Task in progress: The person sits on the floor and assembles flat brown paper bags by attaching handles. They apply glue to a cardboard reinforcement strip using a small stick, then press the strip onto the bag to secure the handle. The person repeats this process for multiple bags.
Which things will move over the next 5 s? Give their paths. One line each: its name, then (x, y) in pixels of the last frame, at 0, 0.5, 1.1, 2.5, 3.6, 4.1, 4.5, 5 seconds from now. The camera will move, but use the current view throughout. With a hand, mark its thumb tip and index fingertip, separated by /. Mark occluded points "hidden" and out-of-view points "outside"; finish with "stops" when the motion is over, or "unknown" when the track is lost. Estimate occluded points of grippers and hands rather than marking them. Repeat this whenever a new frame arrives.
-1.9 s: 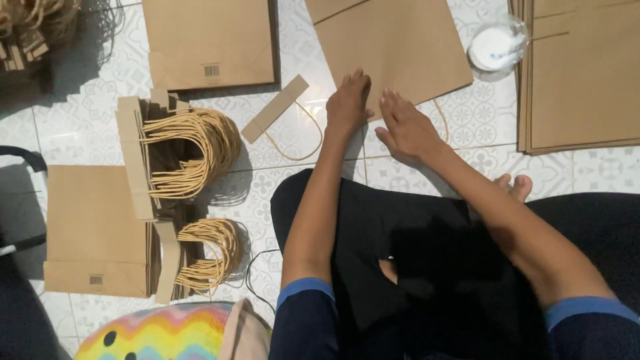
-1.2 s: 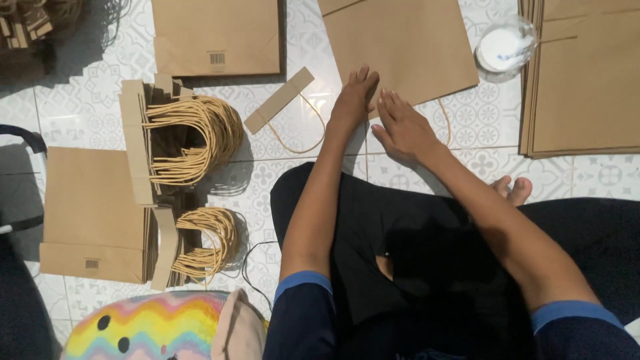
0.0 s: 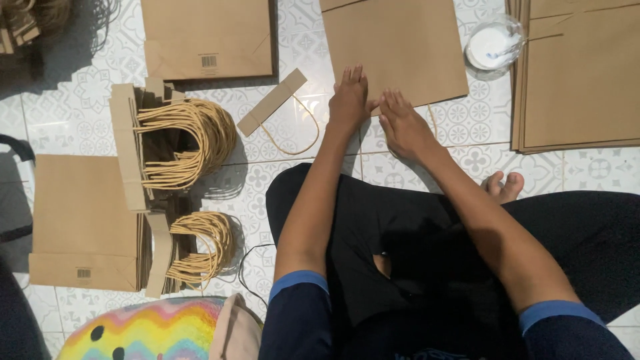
left hand: (376, 103)/(363, 78) (373, 111)/(364, 73) (376, 114)/(364, 73) (381, 104)/(385, 99) (381, 105)/(396, 94) (385, 107)/(397, 100) (363, 114)/(363, 95) (366, 115)/(357, 87)
right hand: (384, 118)/(382, 98) (375, 124)/(382, 101) (405, 111)/(412, 94) (402, 120)/(385, 96) (397, 119)/(414, 100) (392, 111)/(398, 90) (413, 105)/(424, 93) (359, 113)/(359, 93)

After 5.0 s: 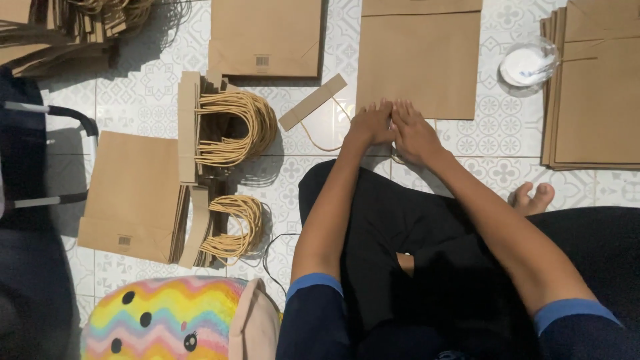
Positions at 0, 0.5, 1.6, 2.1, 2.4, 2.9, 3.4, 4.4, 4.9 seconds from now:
left hand: (396, 130)/(390, 104) (388, 134)/(393, 110) (387, 118)/(388, 108) (386, 122)/(386, 106) (379, 119)/(385, 104) (387, 113)/(379, 95) (388, 111)/(383, 98) (386, 118)/(385, 97) (392, 109)/(375, 91)
right hand: (392, 125)/(393, 108) (417, 128)/(421, 112) (395, 121)/(398, 107) (443, 123)/(446, 116) (411, 127)/(411, 110) (382, 130)/(381, 111) (386, 130)/(386, 111) (461, 119)/(466, 111) (471, 102)/(474, 95)

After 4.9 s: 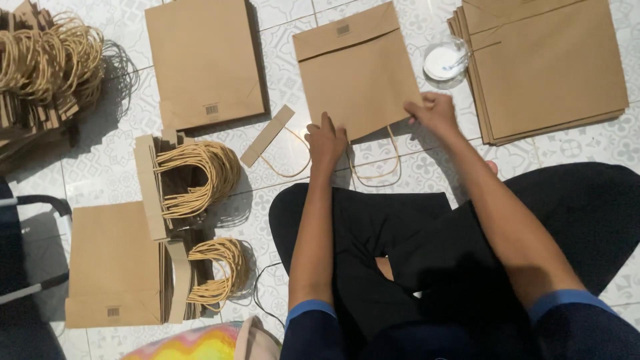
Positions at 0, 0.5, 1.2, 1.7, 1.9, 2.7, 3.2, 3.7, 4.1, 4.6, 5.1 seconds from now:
flat brown paper bag: (359, 76) (396, 64) (360, 76) (362, 70) stops
cardboard strip with twine handle: (267, 136) (267, 136) (267, 136) (272, 145) (275, 151) (397, 52) (364, 77) (371, 82) (371, 77) (370, 70) (375, 68)
thin wooden glue stick: (471, 53) (471, 53) (471, 53) (471, 53) (471, 53) (471, 53) (471, 53) (476, 59) (466, 54) (467, 57) (520, 41)
left hand: (343, 128)/(325, 115) (369, 98)/(385, 94) (331, 115)/(303, 97) (287, 147)/(272, 128) (290, 147)/(280, 137) (337, 101)/(334, 85) (339, 94)/(342, 85) (353, 105)/(354, 90) (352, 98)/(357, 106) (351, 93)/(357, 104) (354, 98)/(361, 105)
right hand: (408, 107)/(411, 100) (421, 91)/(421, 82) (363, 151)/(360, 139) (364, 148)/(356, 141) (362, 147)/(357, 139) (429, 56)/(438, 43) (436, 66)/(443, 51) (477, 53)/(478, 48) (469, 51)/(469, 50) (466, 55)/(468, 53) (528, 31)/(535, 28)

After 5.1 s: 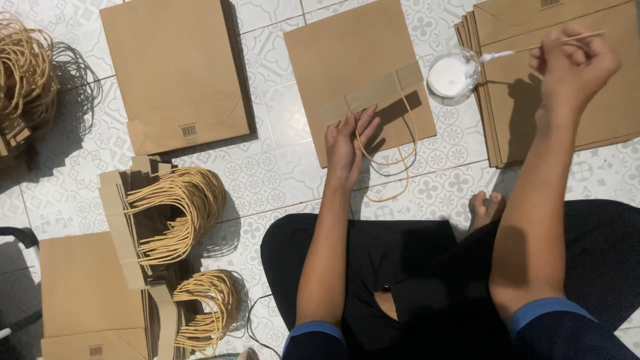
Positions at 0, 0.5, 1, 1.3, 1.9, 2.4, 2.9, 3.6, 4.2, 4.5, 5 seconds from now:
thin wooden glue stick: (542, 46) (451, 66) (436, 71) (423, 79) (457, 60) (421, 77) (426, 75) (463, 61) (425, 77) (402, 89) (401, 88)
left hand: (347, 113)/(355, 118) (355, 112)/(371, 109) (353, 112)/(370, 108) (355, 113)/(371, 110) (356, 111)/(373, 108) (358, 112)/(376, 108) (358, 112)/(375, 109) (357, 113)/(374, 109) (365, 116)/(373, 108) stops
right hand: (553, 35)/(562, 31) (463, 58)/(474, 42) (443, 67)/(454, 50) (429, 74)/(437, 57) (465, 54)/(478, 39) (427, 73)/(434, 59) (431, 70)/(440, 55) (472, 55)/(484, 41) (431, 69)/(437, 60) (407, 85)/(412, 75) (404, 85)/(411, 75)

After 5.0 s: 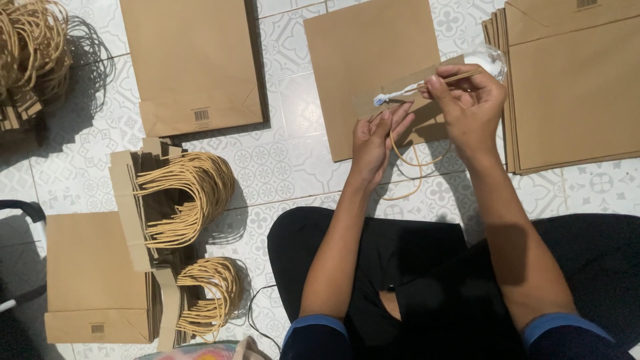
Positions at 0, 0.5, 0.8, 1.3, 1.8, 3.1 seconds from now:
thin wooden glue stick: (428, 85) (423, 87) (425, 86) (433, 83) (446, 77) (460, 72)
right hand: (431, 83)/(439, 73) (426, 84)/(435, 74) (428, 84)/(435, 74) (435, 80)/(444, 70) (454, 67)/(461, 62) (470, 60)/(480, 57)

